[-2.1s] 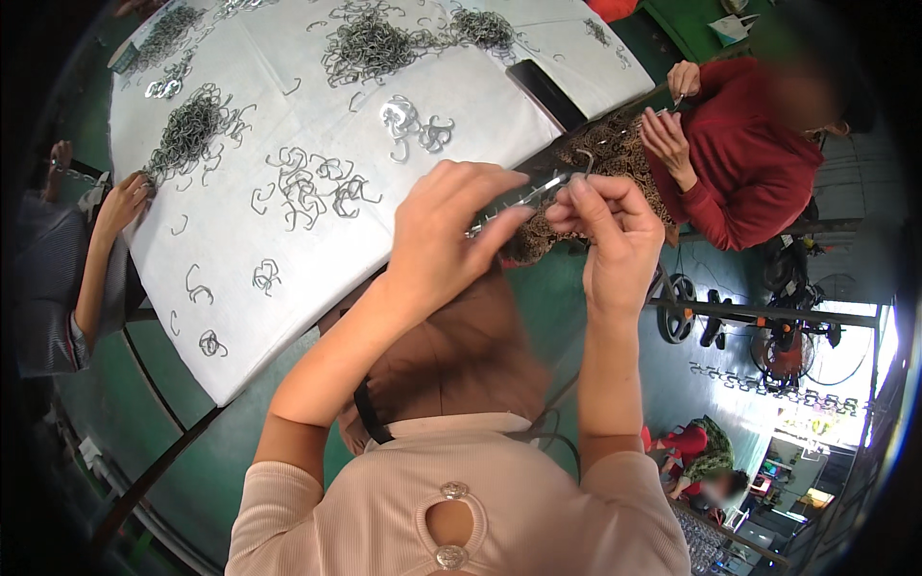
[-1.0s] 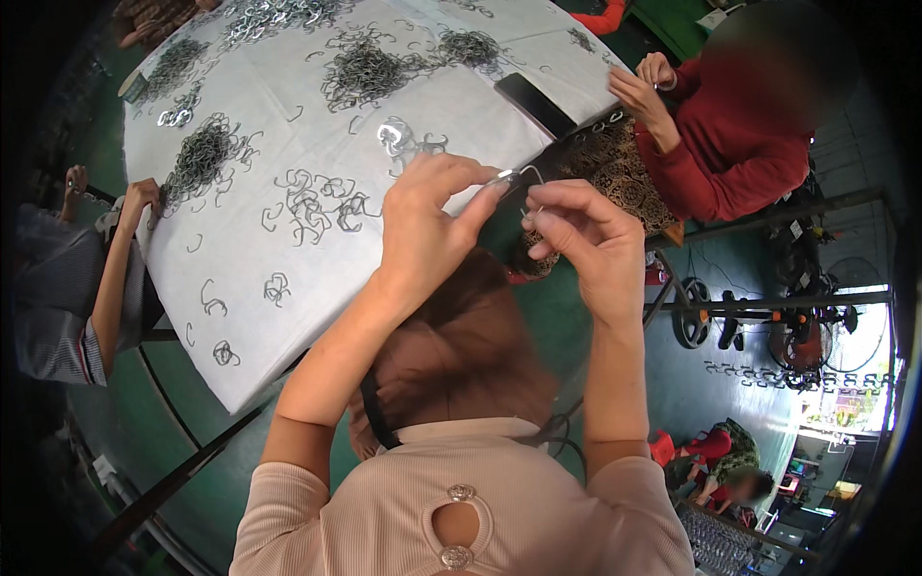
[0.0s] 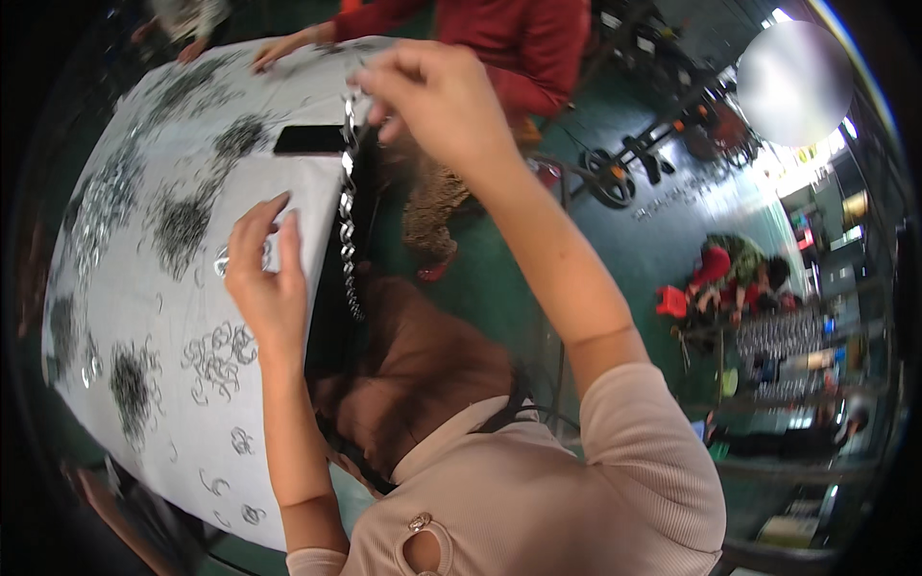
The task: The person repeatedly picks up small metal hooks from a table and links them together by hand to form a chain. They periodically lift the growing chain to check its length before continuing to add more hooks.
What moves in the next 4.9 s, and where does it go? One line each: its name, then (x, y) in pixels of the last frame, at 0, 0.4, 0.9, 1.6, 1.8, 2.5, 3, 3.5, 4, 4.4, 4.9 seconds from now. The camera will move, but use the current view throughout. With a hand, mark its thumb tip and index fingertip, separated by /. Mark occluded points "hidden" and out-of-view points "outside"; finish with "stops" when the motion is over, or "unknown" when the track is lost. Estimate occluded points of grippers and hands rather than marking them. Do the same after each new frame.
long chain of silver hooks: (347, 213) (484, 150) (657, 199) (748, 244) (752, 232) (760, 168) (710, 187) (710, 187) (710, 187) (720, 172) (741, 161)
left hand: (285, 218)/(282, 197) (282, 228)/(286, 214) (346, 233)/(351, 223) (462, 329)/(456, 323) (453, 328)/(443, 326) (448, 326)/(438, 324) (450, 324)/(440, 325) (461, 307)/(454, 307) (589, 215)/(589, 213) (599, 211)/(600, 209) (622, 201)/(621, 192)
right hand: (359, 76)/(360, 85) outside (828, 89)/(826, 89) (865, 176)/(862, 173) (865, 171)/(864, 168) (851, 106)/(853, 112) (853, 101)/(853, 103) (790, 189)/(794, 192) (648, 216)/(652, 216) (649, 208)/(651, 211) (637, 206)/(638, 210)

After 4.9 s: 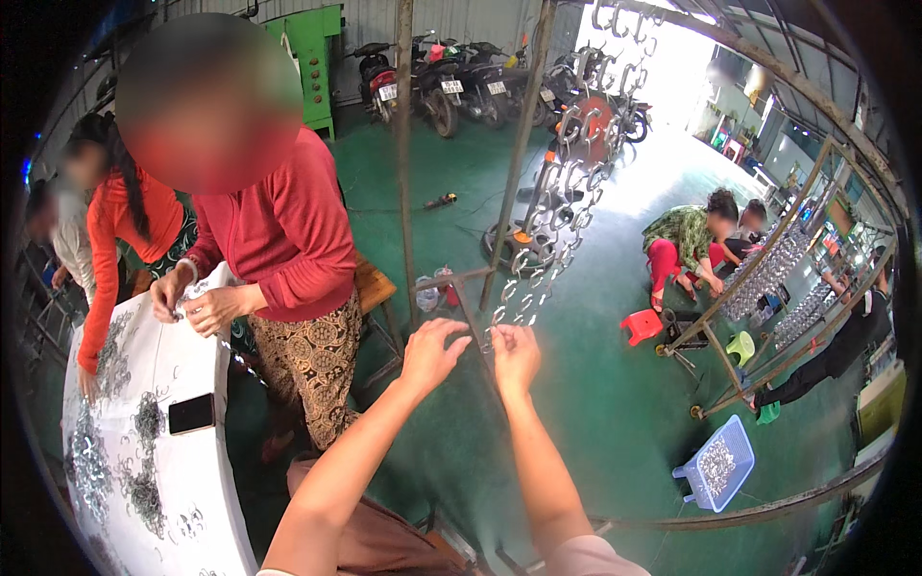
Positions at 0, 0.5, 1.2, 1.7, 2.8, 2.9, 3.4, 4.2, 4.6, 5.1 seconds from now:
long chain of silver hooks: (565, 209) (540, 258) (540, 262) (539, 264) (538, 274) (538, 275) (542, 278) (547, 260) stops
short string of silver hooks: hidden hidden hidden hidden hidden hidden (506, 359) (443, 394) (437, 377) (458, 362)
left hand: (466, 342)/(461, 330) (463, 339)/(464, 322) (490, 328)/(483, 312) (496, 322)/(489, 317) (494, 323)/(489, 311) (492, 328)/(486, 313) (496, 378)/(495, 364) (438, 392)/(436, 387) (430, 376)/(429, 369) (452, 351)/(450, 343)
right hand: (494, 329)/(499, 331) (492, 331)/(497, 331) (497, 331)/(503, 332) (498, 338)/(507, 333) (498, 351)/(506, 351) (501, 352)/(509, 351) (501, 367)/(507, 366) (511, 336)/(519, 334) (521, 344)/(528, 344) (465, 374)/(471, 369)

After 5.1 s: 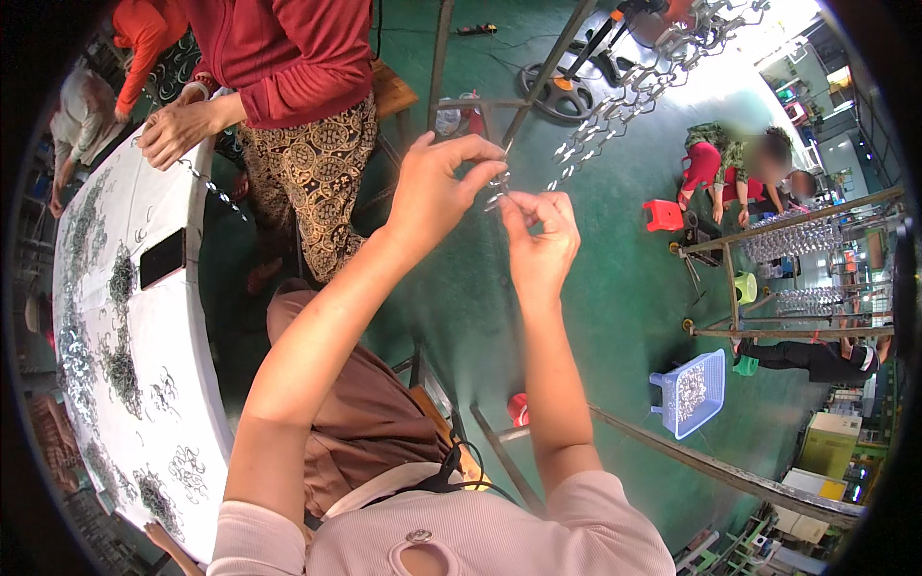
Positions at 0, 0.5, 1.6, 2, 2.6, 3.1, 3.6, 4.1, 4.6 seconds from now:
long chain of silver hooks: (627, 98) (617, 116) (670, 71) stops
short string of silver hooks: (500, 184) (478, 184) (446, 193) (311, 144) hidden hidden hidden (108, 451) hidden
short chain of silver hooks: hidden hidden (564, 198) (537, 206) (125, 315) (78, 371) (88, 481) (163, 493) (204, 443)
left hand: (497, 168)/(495, 157) (474, 170)/(470, 162) (425, 182)/(427, 171) (294, 124)/(296, 106) unknown
right hand: (504, 202)/(513, 198) (541, 203)/(547, 204) (579, 183)/(587, 183) (561, 185)/(569, 181) (100, 264)/(107, 234) (53, 355)/(56, 326) unknown

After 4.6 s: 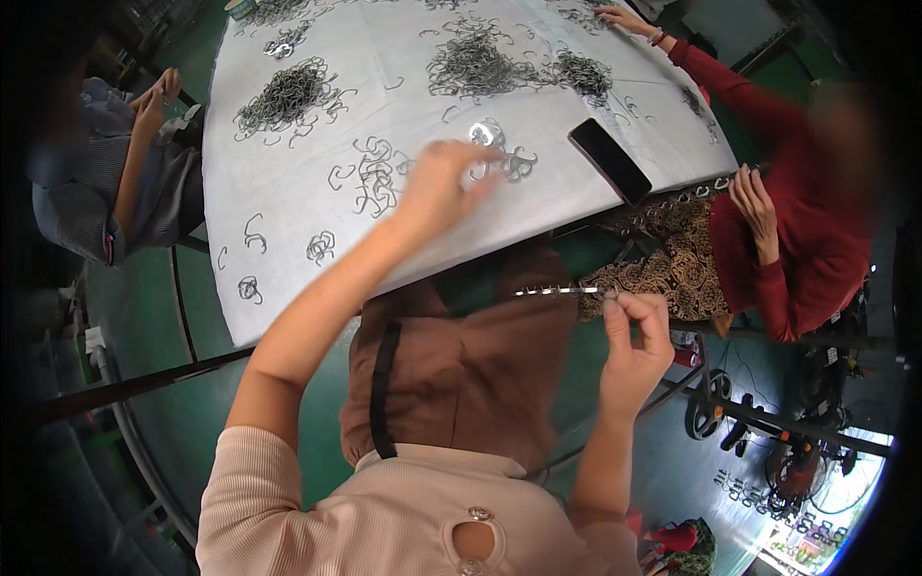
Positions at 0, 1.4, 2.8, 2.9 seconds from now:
short chain of silver hooks: (562, 291) (509, 287) (479, 289) (479, 288)
left hand: (495, 183)/(498, 161) (482, 173)/(483, 164) (468, 298)/(473, 284) (468, 298)/(472, 284)
right hand: (604, 301)/(610, 296) (522, 296)/(526, 290) (413, 169)/(411, 149) (409, 166)/(405, 150)

